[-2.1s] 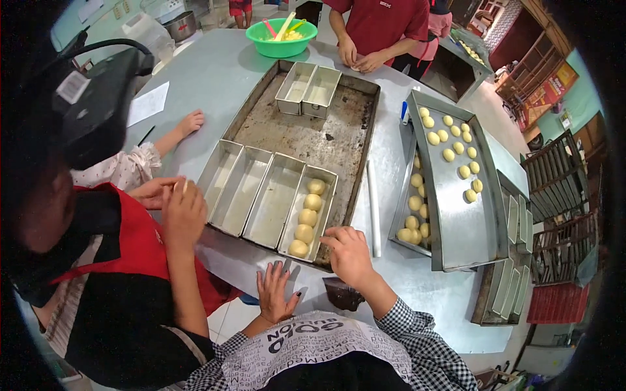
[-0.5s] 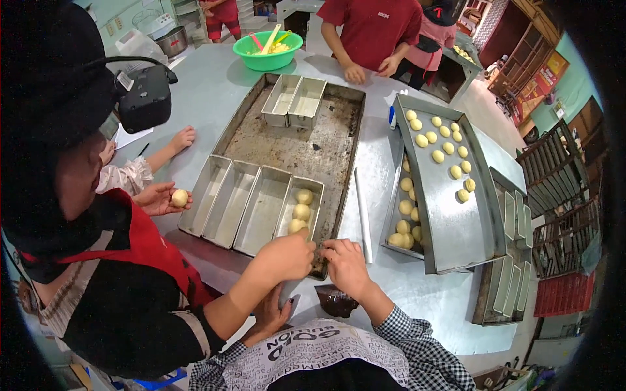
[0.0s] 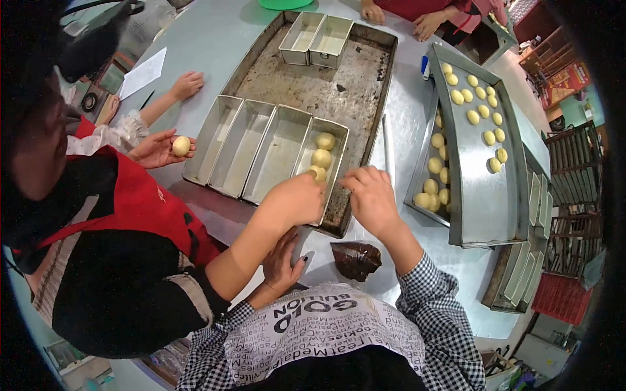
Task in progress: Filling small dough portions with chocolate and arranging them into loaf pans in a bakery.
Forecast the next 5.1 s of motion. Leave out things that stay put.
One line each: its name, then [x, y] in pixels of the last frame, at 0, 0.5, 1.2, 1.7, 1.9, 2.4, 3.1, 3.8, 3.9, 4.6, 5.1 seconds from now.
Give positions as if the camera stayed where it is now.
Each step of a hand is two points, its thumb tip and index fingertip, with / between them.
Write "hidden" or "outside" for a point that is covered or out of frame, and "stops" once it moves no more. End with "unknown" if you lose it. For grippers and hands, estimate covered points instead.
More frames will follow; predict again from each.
yellow dough portion: [494, 165] [494, 165] [494, 165] [494, 165] [494, 165] [494, 165] [494, 165] [487, 159] [484, 154] [473, 265] [442, 316]
left hand: [302, 259]/[297, 235] [295, 215]/[297, 207] [304, 262]/[297, 240] [306, 261]/[298, 241] [306, 261]/[299, 242] [303, 258]/[297, 236] [381, 306]/[389, 295] [388, 299]/[391, 289] [387, 298]/[390, 288] [403, 297]/[401, 281] [427, 308]/[439, 302]
right hand: [355, 191]/[345, 183] [327, 185]/[324, 183] [311, 194]/[313, 193] [331, 167]/[327, 168] [327, 174]/[326, 174] [422, 182]/[415, 170] [468, 276]/[467, 273] [486, 161]/[487, 151] [484, 158]/[483, 147] [473, 261]/[468, 249] [447, 316]/[447, 305]

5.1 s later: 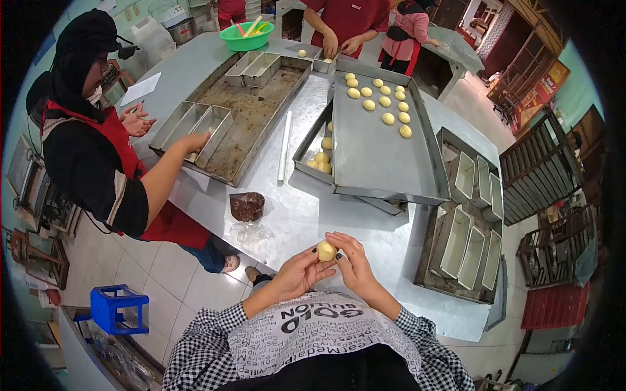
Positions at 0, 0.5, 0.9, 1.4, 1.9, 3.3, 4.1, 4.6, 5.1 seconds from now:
yellow dough portion: [326, 251] [304, 253] [308, 252] [318, 257] [319, 260] [315, 262] [301, 255] [293, 257] [296, 269]
left hand: [312, 247]/[331, 247] [301, 251]/[310, 241] [305, 252]/[312, 238] [317, 260]/[323, 251] [316, 259]/[324, 251] [311, 271]/[322, 260] [296, 260]/[304, 246] [283, 250]/[298, 243] [294, 270]/[303, 258]
right hand: [338, 259]/[329, 239] [328, 263]/[324, 241] [322, 263]/[321, 240] [326, 253]/[317, 240] [328, 246]/[315, 245] [322, 245]/[309, 249] [305, 263]/[311, 231] [297, 266]/[306, 231] [303, 255]/[292, 250]

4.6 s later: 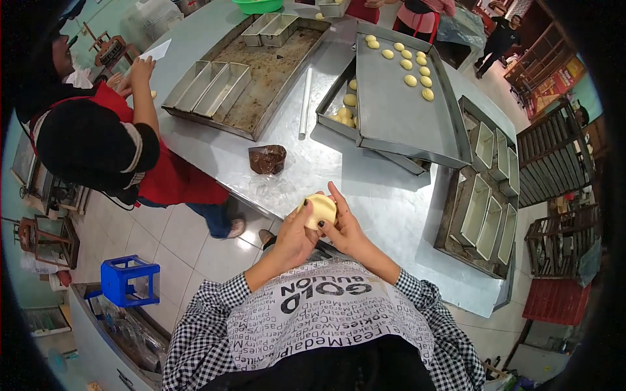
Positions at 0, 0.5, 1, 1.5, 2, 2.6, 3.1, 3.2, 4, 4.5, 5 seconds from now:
yellow dough portion: [319, 211] [323, 224] [306, 220] [265, 167] [253, 165] [256, 164] [250, 158] [252, 158] [255, 175] [268, 183] [260, 169]
left hand: [309, 203]/[323, 197] [319, 225]/[328, 213] [304, 232]/[314, 220] [255, 170]/[269, 161] [243, 151]/[260, 154] [246, 162]/[264, 155] [237, 150]/[256, 148] [238, 151]/[255, 146] [248, 163]/[263, 163] [251, 166]/[272, 171] [237, 160]/[262, 156]
right hand: [322, 221]/[331, 184] [329, 209]/[317, 204] [307, 203]/[302, 211] [267, 175]/[273, 151] [256, 170]/[262, 151] [261, 147]/[258, 150] [257, 168]/[269, 145] [257, 171]/[271, 145] [262, 166]/[261, 149] [280, 158]/[268, 171] [266, 181]/[274, 163]

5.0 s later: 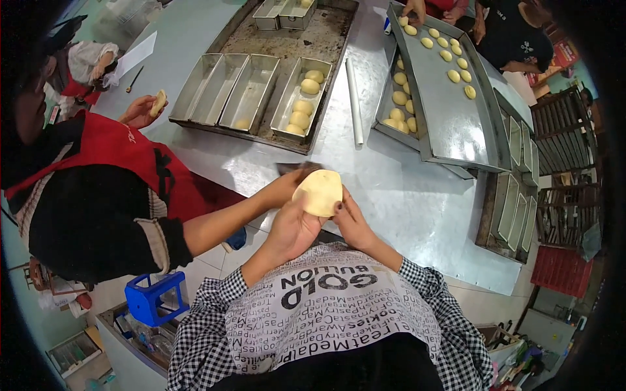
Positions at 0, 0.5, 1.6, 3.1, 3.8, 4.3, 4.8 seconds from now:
yellow dough portion: [319, 193] [320, 191] [321, 213] [268, 195] [306, 156] [319, 175] [383, 236]
left hand: [292, 186]/[320, 178] [312, 208]/[325, 183] [298, 198]/[324, 200] [259, 212]/[267, 175] [267, 154]/[306, 135] [268, 180]/[319, 150] [345, 228]/[384, 214]
right hand: [328, 206]/[328, 180] [322, 212]/[334, 172] [324, 186]/[321, 196] [321, 201]/[305, 156] [331, 225]/[310, 196] [390, 203]/[350, 202] [406, 227]/[434, 187]

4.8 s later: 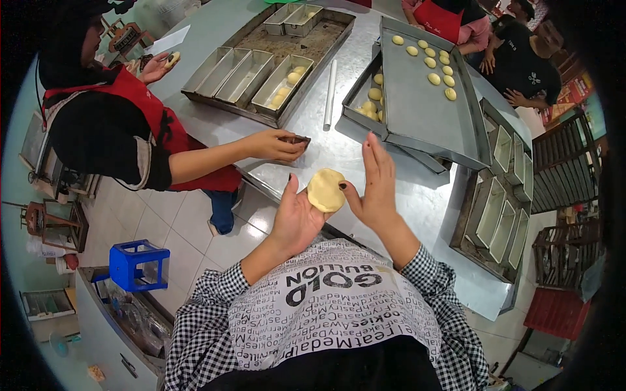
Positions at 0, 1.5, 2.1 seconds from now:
yellow dough portion: [327, 191] [252, 153] [261, 151]
left hand: [287, 173]/[331, 173] [235, 142]/[256, 143] [245, 141]/[265, 141]
right hand: [346, 181]/[368, 141] [347, 168]/[346, 154] [308, 162]/[320, 158]

